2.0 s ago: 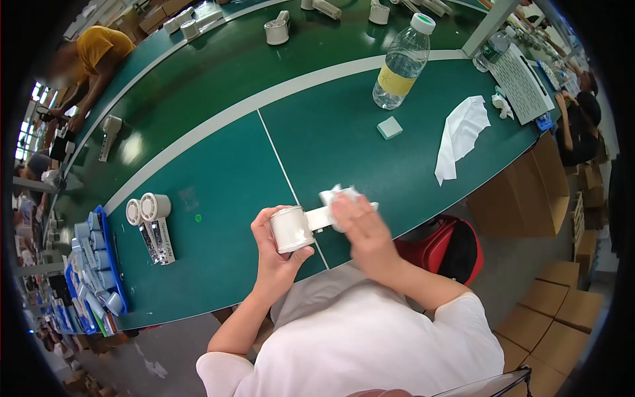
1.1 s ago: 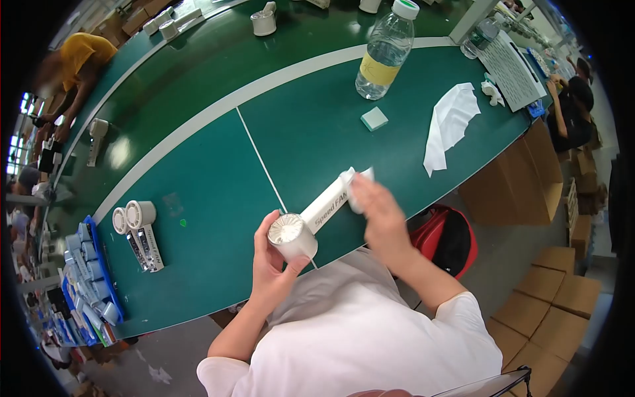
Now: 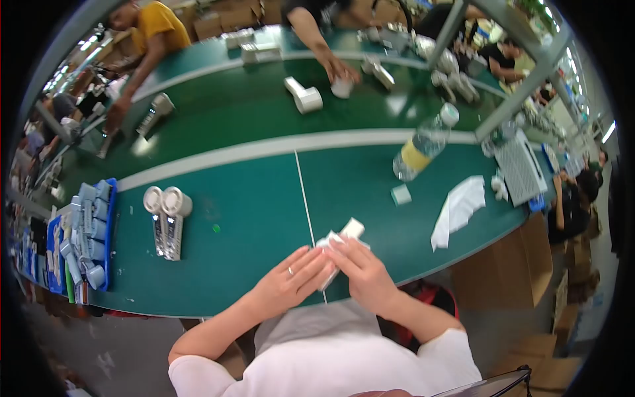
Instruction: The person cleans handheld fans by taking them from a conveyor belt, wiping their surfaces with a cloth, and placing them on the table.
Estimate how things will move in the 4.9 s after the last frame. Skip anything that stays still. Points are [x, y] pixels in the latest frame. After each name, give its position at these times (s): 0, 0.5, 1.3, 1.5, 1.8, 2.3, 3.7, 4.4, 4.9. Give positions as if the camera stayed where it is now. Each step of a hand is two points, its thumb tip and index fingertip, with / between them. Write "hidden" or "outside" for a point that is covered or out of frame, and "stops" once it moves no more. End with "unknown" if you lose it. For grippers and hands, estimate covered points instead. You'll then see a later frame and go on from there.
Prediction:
white cleaning cloth: [332, 241] [306, 248] [344, 245] [349, 241] [363, 234] [366, 230] [393, 207] [346, 204] [346, 212]
white handheld fan: [343, 238] [259, 211] [220, 63] [230, 68] [270, 88] [268, 77] [310, 70] stops
white handheld fan: [303, 96] [303, 96] [303, 96] [303, 96] [303, 96] [303, 96] [323, 226] [337, 230] [342, 235]
left hand: [311, 279]/[329, 263] [279, 247]/[245, 206] [198, 97]/[207, 69] [222, 83]/[204, 66] [239, 90]/[249, 96] [266, 78]/[250, 78] [309, 232]/[307, 207] [300, 234]/[321, 226] [313, 241]/[324, 226]
right hand: [353, 268]/[329, 250] [314, 247]/[297, 229] [355, 244]/[342, 231] [360, 240]/[346, 228] [375, 233]/[362, 221] [377, 228]/[365, 218] [401, 214]/[398, 196] [356, 221]/[349, 204] [360, 228]/[354, 212]

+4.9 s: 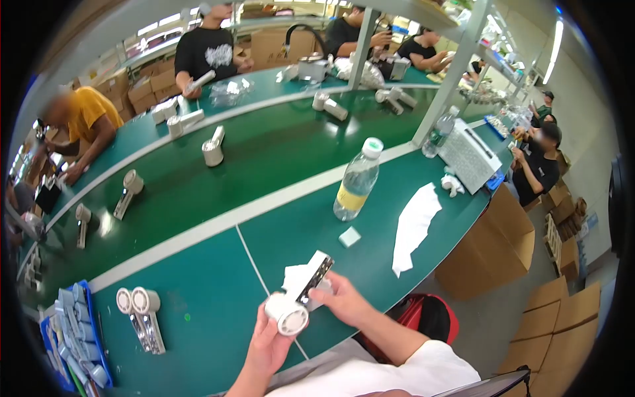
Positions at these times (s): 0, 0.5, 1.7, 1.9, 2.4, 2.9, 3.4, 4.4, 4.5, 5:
white cleaning cloth: [296, 277] [290, 288] [313, 268] [294, 298] [323, 273] [322, 310] [324, 299] [309, 302] [319, 283] [333, 287]
white handheld fan: [300, 296] [290, 304] [294, 300] [293, 302] [312, 305] [324, 306] [327, 314] [305, 308] [307, 306] [286, 303]
left hand: [271, 316]/[279, 295] [289, 321]/[275, 297] [291, 324]/[277, 300] [295, 325]/[279, 300] [317, 342]/[317, 315] [311, 343]/[334, 331] [313, 340]/[341, 333] [311, 335]/[293, 312] [311, 335]/[294, 312] [286, 334]/[261, 306]
right hand: [312, 289]/[304, 273] [316, 309]/[293, 294] [326, 290]/[311, 271] [322, 313]/[299, 297] [339, 295]/[317, 280] [345, 324]/[318, 316] [342, 321]/[324, 305] [334, 319]/[307, 307] [336, 306]/[314, 291] [341, 287]/[325, 272]

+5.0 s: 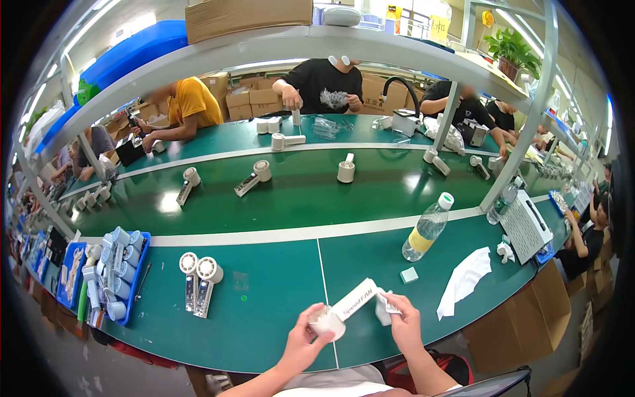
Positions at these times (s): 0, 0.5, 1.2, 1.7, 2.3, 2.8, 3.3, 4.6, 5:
white cleaning cloth: [385, 308] [333, 332] [328, 326] [311, 334] [277, 242] [297, 269] [310, 224] [317, 265] [322, 274]
white handheld fan: [340, 311] [304, 287] [267, 281] [247, 285] [226, 290] [246, 280] [278, 277] [281, 277] [300, 287]
left hand: [334, 333]/[321, 304] [295, 308]/[283, 286] [253, 299]/[250, 278] [257, 308]/[232, 281] [230, 313]/[198, 283] [222, 290]/[238, 278] [254, 273]/[273, 274] [279, 302]/[274, 285] [292, 312]/[306, 311]
right hand: [391, 311]/[383, 293] [340, 331]/[329, 319] [337, 325]/[325, 313] [317, 332]/[305, 321] [285, 239]/[276, 225] [299, 261]/[290, 249] [317, 223]/[308, 207] [317, 257]/[308, 247] [326, 267]/[313, 255]

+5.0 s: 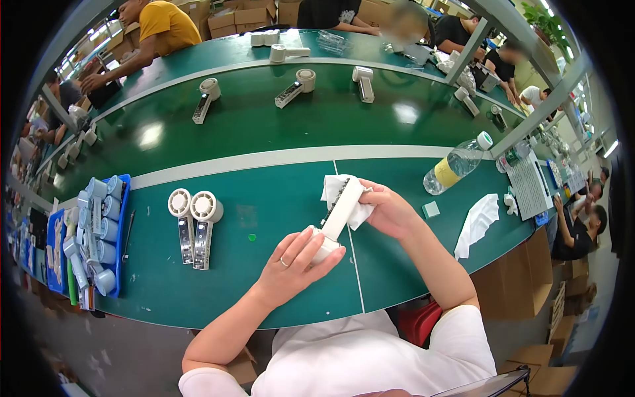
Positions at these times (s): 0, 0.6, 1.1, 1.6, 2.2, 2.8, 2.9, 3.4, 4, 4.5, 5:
white cleaning cloth: [352, 205] [346, 238] [382, 201] [381, 203] [383, 206] [387, 201] [389, 200] [377, 236] [401, 252] [445, 219] [408, 220]
white handheld fan: [333, 224] [330, 226] [274, 107] [271, 78] [285, 83] stops
white handheld fan: [297, 87] [297, 87] [297, 87] [297, 87] [311, 87] [313, 133] [323, 147] [370, 224] [363, 227] [357, 228] [352, 240]
left hand: [317, 253]/[340, 253] [315, 256]/[332, 243] [284, 99]/[265, 76] [299, 83]/[285, 70] [327, 102]/[314, 88] [322, 151]/[315, 139] [331, 172]/[318, 153] [366, 251]/[364, 215] [369, 242]/[365, 204] [366, 223]/[351, 209] [354, 234]/[343, 228]
right hand: [358, 197]/[340, 181] [366, 249]/[340, 233] [396, 214]/[383, 194] [394, 214]/[381, 196] [396, 214]/[384, 196] [399, 210]/[389, 194] [403, 208]/[391, 191] [387, 261]/[370, 248] [413, 267]/[401, 247] [450, 238]/[450, 214] [410, 249]/[405, 223]

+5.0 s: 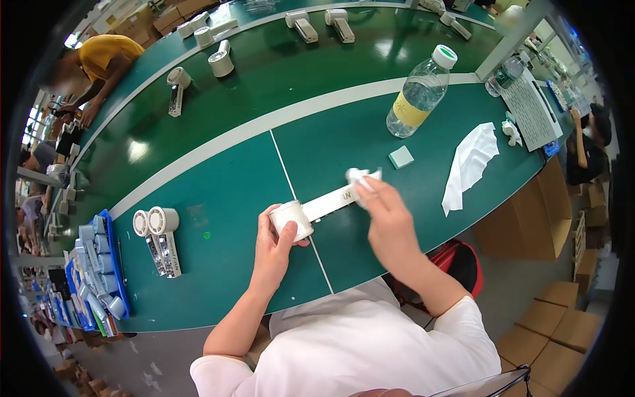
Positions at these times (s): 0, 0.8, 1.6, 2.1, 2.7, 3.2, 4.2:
white cleaning cloth: [361, 182] [392, 189] [320, 187] [293, 174] [260, 204] [252, 217] [344, 194]
white handheld fan: [310, 212] [338, 240] [246, 221] [262, 223] [242, 200] [204, 204] [266, 103]
left hand: [289, 216]/[287, 207] [323, 269]/[318, 242] [235, 253]/[235, 243] [250, 250]/[270, 254] [256, 233]/[209, 207] [178, 231]/[197, 207] [260, 105]/[245, 88]
right hand: [371, 216]/[357, 187] [407, 211]/[392, 187] [330, 176]/[317, 171] [323, 188]/[290, 176] [289, 218]/[251, 207] [257, 208]/[243, 196] [355, 188]/[337, 179]

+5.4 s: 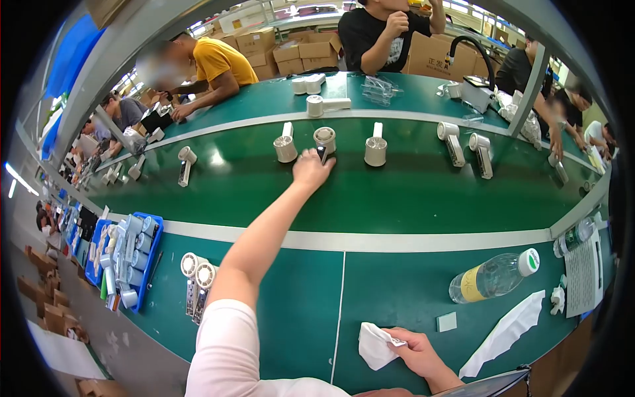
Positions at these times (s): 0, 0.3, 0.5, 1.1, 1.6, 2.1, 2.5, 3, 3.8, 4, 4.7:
white cleaning cloth: [377, 345] [378, 344] [378, 343] [382, 351] [389, 334] [459, 351] [397, 357] [415, 365] [429, 364] [440, 365] [307, 329]
white handheld fan: [323, 145] [332, 149] [328, 181] [365, 348] [367, 349] [379, 358] [354, 357] [357, 366] [368, 389] [354, 373] [304, 354]
left hand: [330, 152]/[314, 147] [337, 173]/[322, 162] [326, 198]/[331, 194] [355, 373]/[364, 331] [356, 373]/[361, 333] [374, 358]/[371, 317] [345, 365]/[341, 337] [341, 378]/[336, 346] [337, 396]/outside [334, 394]/[340, 357] [265, 349]/[302, 346]
right hand: [388, 345]/[378, 332] [388, 344]/[379, 330] [387, 343]/[379, 329] [393, 367]/[378, 355] [393, 358]/[380, 339] [461, 367]/[467, 344] [382, 384]/[387, 365] [408, 384]/[413, 363] [433, 381]/[431, 365] [444, 375]/[446, 357] [316, 353]/[319, 334]

